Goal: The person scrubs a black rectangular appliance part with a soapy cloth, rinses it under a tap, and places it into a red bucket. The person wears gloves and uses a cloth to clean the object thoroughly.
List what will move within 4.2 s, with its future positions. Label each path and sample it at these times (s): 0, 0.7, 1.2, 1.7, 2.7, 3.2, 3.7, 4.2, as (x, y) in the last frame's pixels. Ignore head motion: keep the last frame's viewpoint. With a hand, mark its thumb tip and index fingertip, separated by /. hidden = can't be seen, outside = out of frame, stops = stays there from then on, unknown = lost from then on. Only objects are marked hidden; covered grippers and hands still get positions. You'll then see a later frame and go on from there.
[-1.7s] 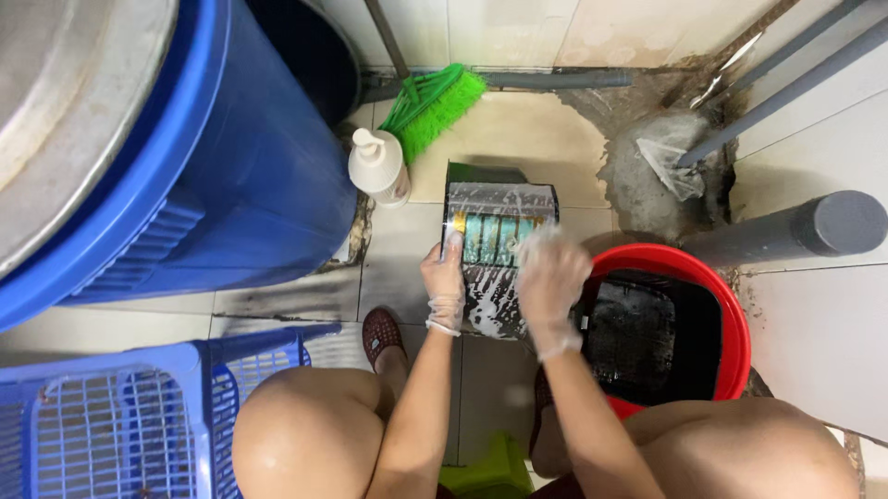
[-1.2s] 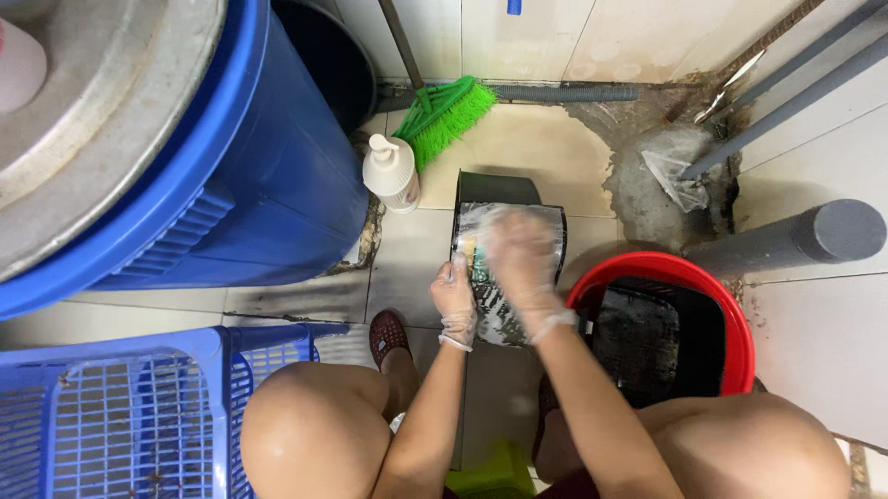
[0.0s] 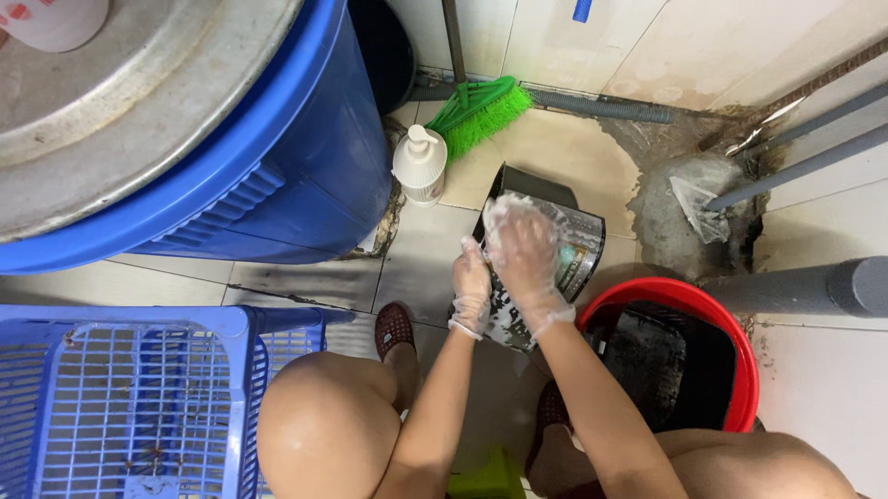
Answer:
soapy white cloth: (508, 213) (510, 205) (510, 199) (517, 238) (565, 184) (531, 207) (551, 266) (561, 199)
left hand: (468, 238)/(485, 263) (457, 223)/(496, 237) (472, 217)/(491, 240) (474, 205)/(494, 233) (495, 215)/(497, 237) (490, 227)/(493, 234) (488, 219)/(492, 227) (481, 238)/(485, 241)
right hand: (491, 235)/(498, 217) (504, 218)/(504, 204) (507, 224)/(500, 207) (516, 267)/(507, 252) (555, 196)/(558, 171) (521, 224)/(524, 207) (526, 292)/(535, 270) (550, 204)/(557, 192)

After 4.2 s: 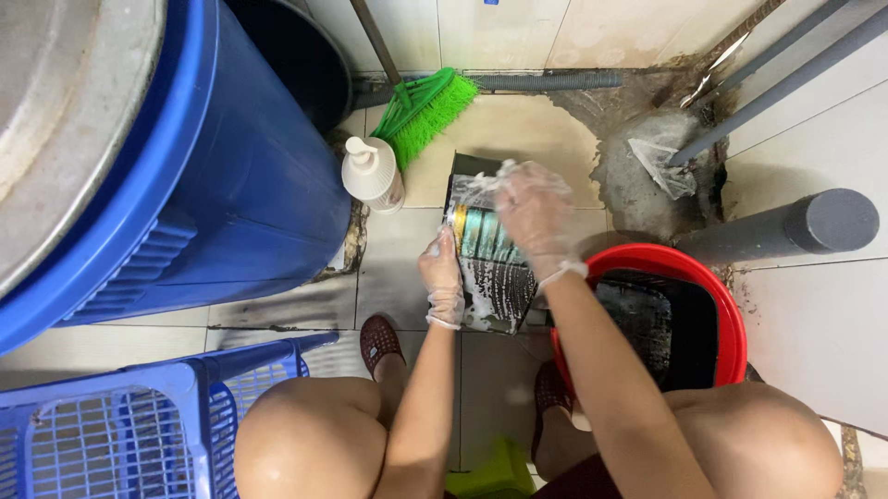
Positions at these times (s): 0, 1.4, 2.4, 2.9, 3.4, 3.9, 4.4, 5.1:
soapy white cloth: (511, 180) (450, 213) (494, 247) (462, 251) (495, 217) (491, 166) (451, 227) (466, 205)
left hand: (445, 231)/(451, 233) (423, 240)/(443, 258) (417, 259)/(440, 279) (424, 268)/(445, 288) (433, 235)/(443, 257) (428, 238)/(436, 262) (427, 235)/(436, 254) (432, 234)/(441, 252)
right hand: (501, 188)/(507, 174) (450, 228)/(445, 211) (493, 260)/(484, 250) (458, 269)/(457, 253) (503, 223)/(499, 216) (482, 170)/(479, 168) (472, 237)/(455, 237) (464, 237)/(468, 206)

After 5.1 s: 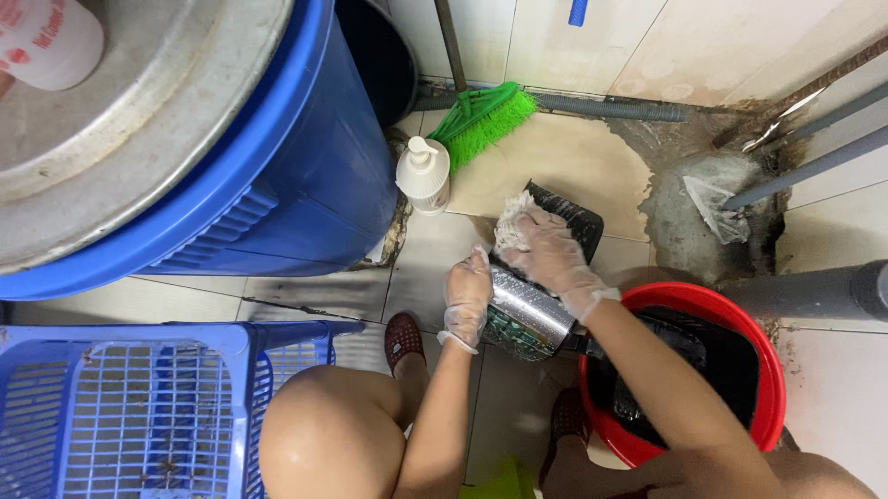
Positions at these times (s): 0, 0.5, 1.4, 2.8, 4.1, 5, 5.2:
soapy white cloth: (516, 222) (540, 197) (515, 228) (540, 258) (567, 242) (524, 243) (562, 202)
right hand: (510, 253)/(518, 223) (548, 218)/(552, 180) (514, 256)/(512, 243) (550, 283)/(542, 268) (577, 251)/(562, 234) (518, 256)/(518, 260) (545, 193)/(550, 193)

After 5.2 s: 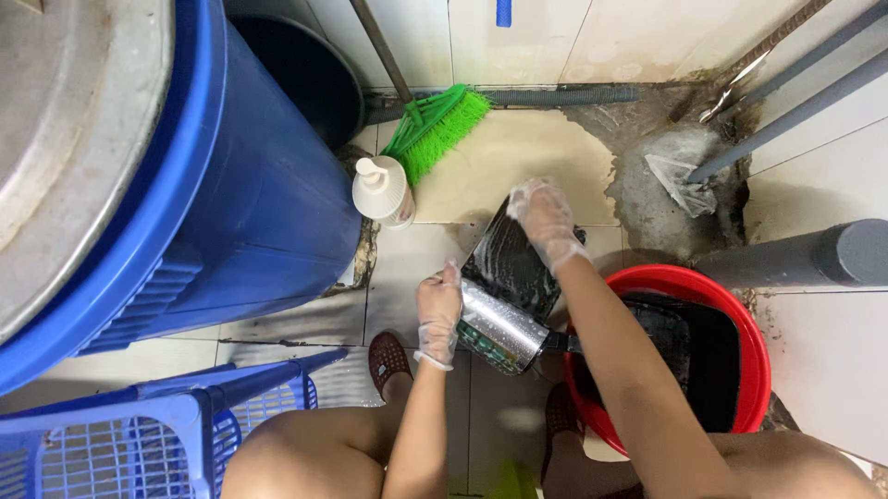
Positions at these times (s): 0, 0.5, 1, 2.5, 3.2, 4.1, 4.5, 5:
black air fryer drawer: (515, 281) (522, 282) (521, 282) (505, 293) (520, 290) (534, 269) (534, 273) (539, 277)
soapy white cloth: (527, 200) (488, 247) (506, 217) (519, 261) (522, 223) (492, 262) (510, 211) (544, 215)
left hand: (453, 260)/(455, 283) (457, 259)/(460, 281) (455, 262)/(458, 281) (473, 263)/(470, 269) (454, 256)/(462, 273) (465, 270)/(488, 284) (469, 264)/(481, 290) (490, 267)/(491, 294)
right hand: (508, 193)/(514, 191) (480, 267)/(482, 232) (495, 242)/(491, 220) (507, 286)/(511, 263) (517, 243)/(508, 228) (484, 288)/(484, 287) (496, 241)/(505, 209) (525, 227)/(530, 239)

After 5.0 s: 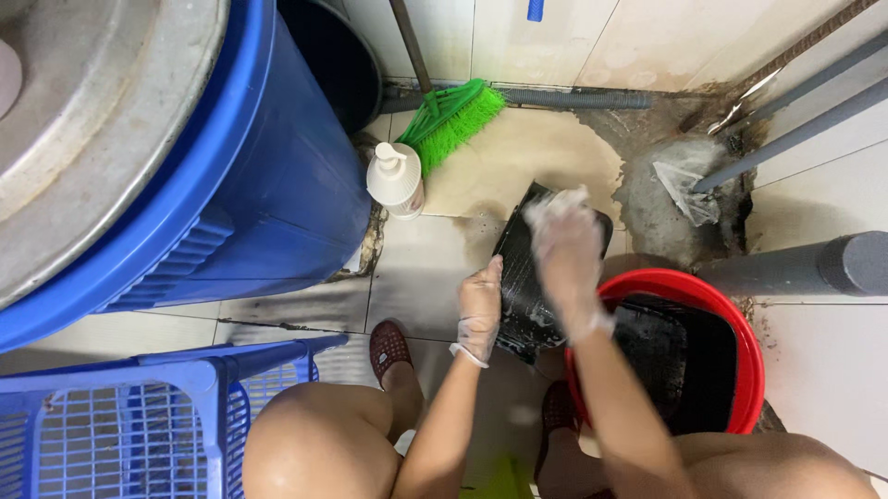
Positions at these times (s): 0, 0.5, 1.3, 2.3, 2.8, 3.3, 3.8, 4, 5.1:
black air fryer drawer: (547, 273) (578, 268) (592, 151) (557, 165) (574, 147) (568, 140) (571, 143) (574, 145) (595, 145)
soapy white cloth: (558, 211) (659, 208) (671, 90) (577, 95) (530, 200) (527, 206) (543, 200) (604, 157) (533, 193)
left hand: (498, 261)/(497, 289) (615, 274)/(591, 292) (630, 229)/(620, 214) (487, 177)/(480, 180) (489, 169)/(482, 166) (490, 155)/(482, 158) (494, 166)/(493, 132) (494, 172)/(493, 134) (521, 172)/(525, 131)
right hand: (538, 221)/(543, 234) (628, 228)/(662, 214) (664, 110)/(685, 94) (582, 111)/(573, 96) (528, 199)/(522, 193) (530, 204)/(523, 198) (549, 218)/(539, 219) (597, 172)/(592, 151) (534, 189)/(530, 179)

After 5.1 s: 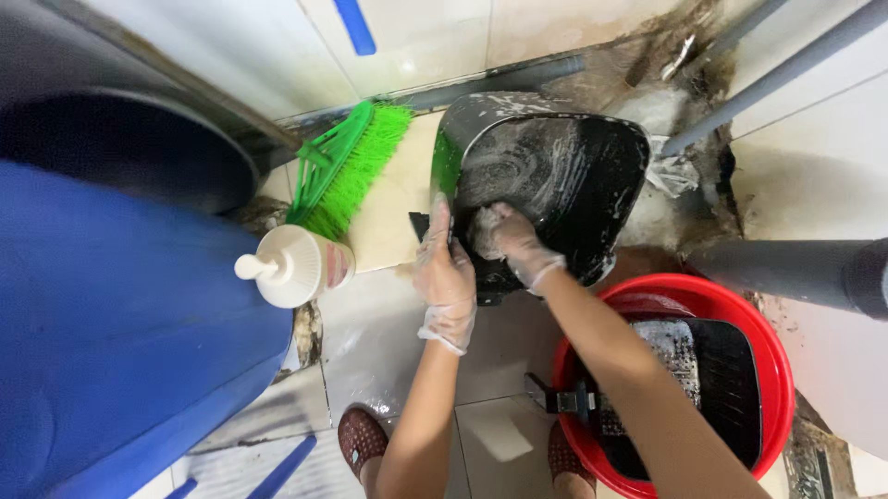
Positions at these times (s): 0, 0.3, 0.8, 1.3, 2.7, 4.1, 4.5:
black air fryer drawer: (538, 191) (555, 185) (518, 202) (495, 242) (486, 251) (494, 241) (486, 263)
soapy white cloth: (487, 230) (511, 168) (575, 170) (510, 186) (507, 187) (546, 198) (525, 246)
left hand: (455, 244)/(441, 200) (483, 239)/(470, 194) (421, 241)/(397, 207) (485, 208)/(449, 212) (422, 258)/(429, 267) (447, 266)/(445, 286) (479, 168)/(452, 174)
right hand: (486, 226)/(480, 213) (491, 190)/(498, 166) (541, 188)/(555, 167) (498, 230)/(499, 182) (480, 195)/(482, 169) (526, 221)/(515, 199) (533, 262)/(530, 225)

